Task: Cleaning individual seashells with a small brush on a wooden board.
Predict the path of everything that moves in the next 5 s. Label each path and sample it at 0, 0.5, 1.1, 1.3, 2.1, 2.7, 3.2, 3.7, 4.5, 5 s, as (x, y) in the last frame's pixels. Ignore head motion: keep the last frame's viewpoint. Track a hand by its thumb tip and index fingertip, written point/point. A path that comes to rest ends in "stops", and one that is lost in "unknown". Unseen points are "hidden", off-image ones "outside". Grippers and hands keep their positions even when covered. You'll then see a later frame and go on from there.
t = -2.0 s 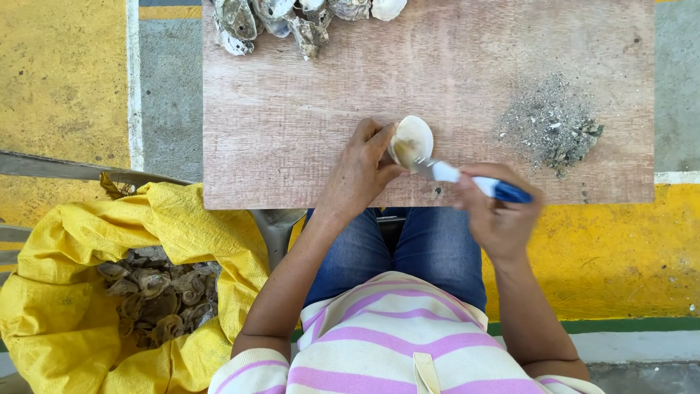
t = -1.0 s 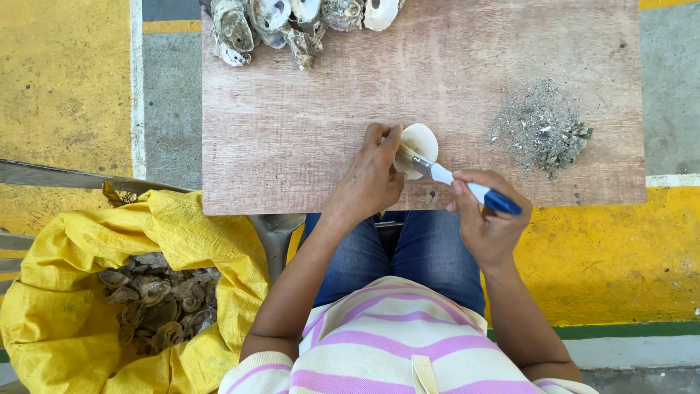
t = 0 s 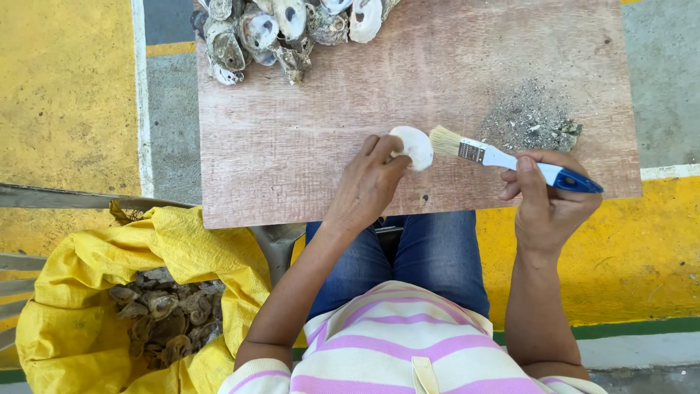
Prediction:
small paintbrush with white and blue handle: (510, 161) (520, 146) (469, 163) (505, 159) (470, 164) (504, 162) (505, 169) (495, 172) (418, 187) (503, 168)
round white clam shell: (411, 148) (417, 148) (403, 142) (405, 144) (405, 144) (412, 144) (372, 69) (329, 66) stops
left hand: (398, 170)/(406, 161) (404, 161)/(403, 158) (392, 147)/(388, 153) (395, 148)/(388, 152) (398, 146)/(388, 154) (408, 145)/(398, 146) (364, 91)/(363, 88) (320, 87)/(327, 59) (201, 285)/(164, 275) (208, 272)/(192, 269)
right hand: (527, 159)/(523, 160) (531, 148)/(527, 148) (494, 162)/(491, 157) (514, 162)/(513, 156) (497, 161)/(492, 158) (522, 162)/(517, 158) (528, 169)/(524, 167) (512, 175)/(510, 169) (424, 195)/(427, 182) (515, 171)/(516, 164)

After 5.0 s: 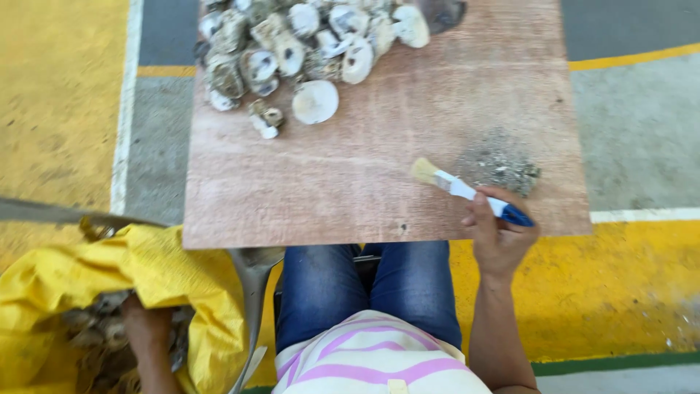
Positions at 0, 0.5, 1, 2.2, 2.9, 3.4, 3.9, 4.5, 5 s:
small paintbrush with white and blue handle: (470, 193) (472, 190) (479, 194) (457, 191) (476, 179) (464, 191) (458, 188) (448, 194) (487, 179)
small grey oyster shell: hidden hidden (348, 198) (393, 180) (401, 178) stops
left hand: (170, 293)/(152, 290) (131, 314)/(124, 328) (354, 212)/(353, 183) (394, 198)/(396, 160) (400, 195)/(397, 167) stops
right hand: (480, 195)/(481, 189) (480, 193)/(482, 186) (487, 196)/(489, 187) (464, 194)/(463, 188) (474, 181)/(472, 176) (472, 189)/(468, 184) (466, 190)/(464, 186) (463, 190)/(460, 186) (484, 182)/(483, 177)

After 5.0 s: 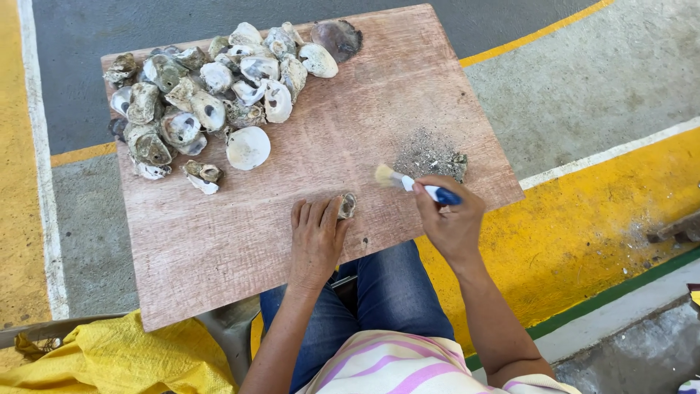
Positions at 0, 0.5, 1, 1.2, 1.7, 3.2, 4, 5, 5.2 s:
small paintbrush with white and blue handle: (416, 186) (390, 207) (413, 179) (435, 180) (401, 203) (395, 203) (427, 192) (388, 213) (396, 205)
left hand: (350, 221)/(338, 197) (349, 222)/(339, 197) (346, 216)/(335, 195) (340, 207)/(337, 198) (330, 192)/(329, 198) (337, 188)/(338, 187) (341, 199)/(339, 195) (344, 227)/(345, 219) (342, 227)/(347, 216)
right hand: (414, 190)/(411, 186) (402, 202)/(400, 197) (414, 181)/(414, 179) (446, 174)/(445, 177) (410, 206)/(409, 202) (403, 207)/(399, 202) (440, 190)/(436, 185) (393, 211)/(393, 208) (401, 206)/(399, 200)

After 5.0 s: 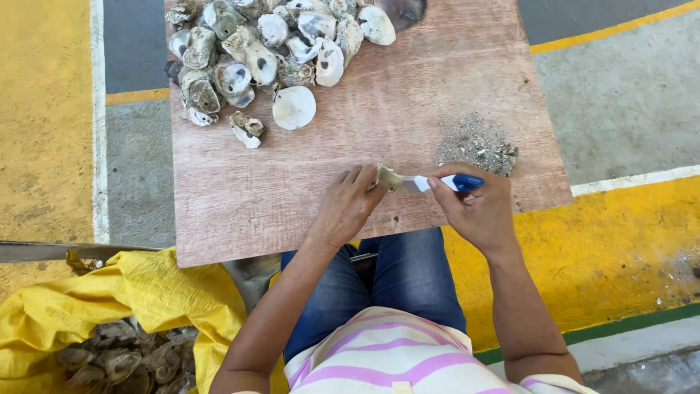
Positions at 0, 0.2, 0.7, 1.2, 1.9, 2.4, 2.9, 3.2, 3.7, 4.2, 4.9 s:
small paintbrush with white and blue handle: (429, 183) (440, 175) (451, 173) (462, 169) (438, 176) (432, 183) (426, 181) (428, 175) stops
small grey oyster shell: (385, 178) (391, 180) (385, 164) (370, 161) (295, 39) stops
left hand: (379, 193)/(381, 185) (376, 193)/(384, 182) (381, 166)/(376, 165) (363, 154)/(364, 153) (288, 41)/(290, 35) (127, 354)/(118, 360) (188, 334)/(150, 325) (170, 317)/(154, 331) (178, 368)/(170, 367) unknown
right hand: (434, 182)/(435, 179) (446, 176)/(444, 170) (465, 169)/(461, 168) (471, 166)/(470, 163) (453, 176)/(450, 173) (446, 184)/(444, 182) (440, 183)/(439, 178) (443, 178)/(440, 172) stops

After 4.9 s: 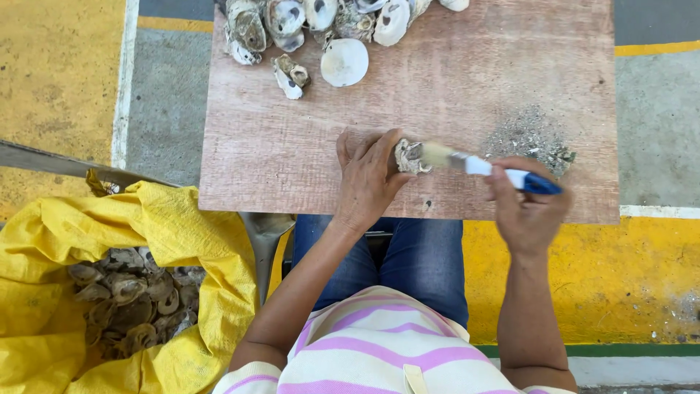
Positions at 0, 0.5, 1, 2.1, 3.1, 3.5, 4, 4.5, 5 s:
small paintbrush with white and blue handle: (488, 169) (471, 166) (472, 172) (491, 155) (522, 147) (514, 161) (498, 154) (490, 151) (487, 138)
rough cupped oyster shell: (411, 156) (411, 158) (412, 155) (412, 155) (412, 159) (407, 172) (400, 172) (410, 167) (411, 164)
left hand: (412, 180)/(397, 130) (413, 179)/(397, 132) (414, 178)/(397, 133) (415, 179)/(398, 134) (399, 167)/(411, 139) (379, 173)/(400, 151) (390, 186)/(394, 141) (416, 198)/(390, 139) (417, 189)/(393, 135)
right hand: (496, 169)/(495, 163) (486, 160)/(486, 158) (471, 174)/(469, 169) (495, 150)/(494, 145) (534, 144)/(531, 140) (526, 157)/(524, 156) (502, 153)/(500, 148) (503, 149)/(500, 146) (492, 137)/(489, 138)

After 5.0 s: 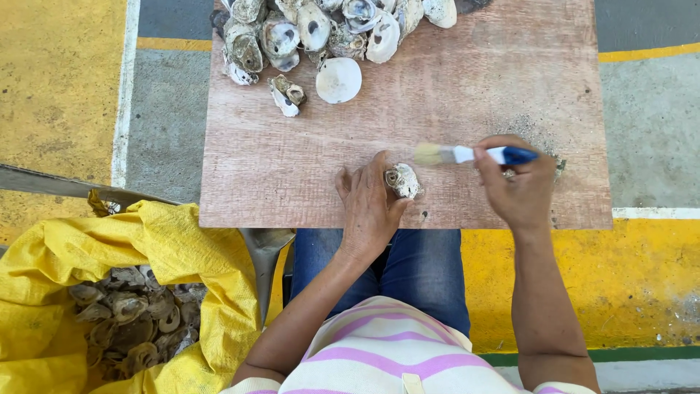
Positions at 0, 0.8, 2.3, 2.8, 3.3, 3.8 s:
small paintbrush with white and blue handle: (474, 154) (463, 177) (534, 181) (508, 165) (498, 169) (474, 173)
rough cupped oyster shell: (402, 181) (406, 188) (421, 180) (412, 169) (399, 162) (372, 141)
left hand: (409, 204)/(384, 153) (402, 207)/(390, 150) (413, 187)/(413, 175) (401, 182)/(400, 162) (394, 174)/(388, 146) (370, 148)/(367, 128)
right hand: (478, 154)/(476, 154) (479, 161)/(476, 161) (556, 177)/(549, 173) (512, 171)/(511, 166) (503, 168)/(504, 164) (499, 170)/(496, 168)

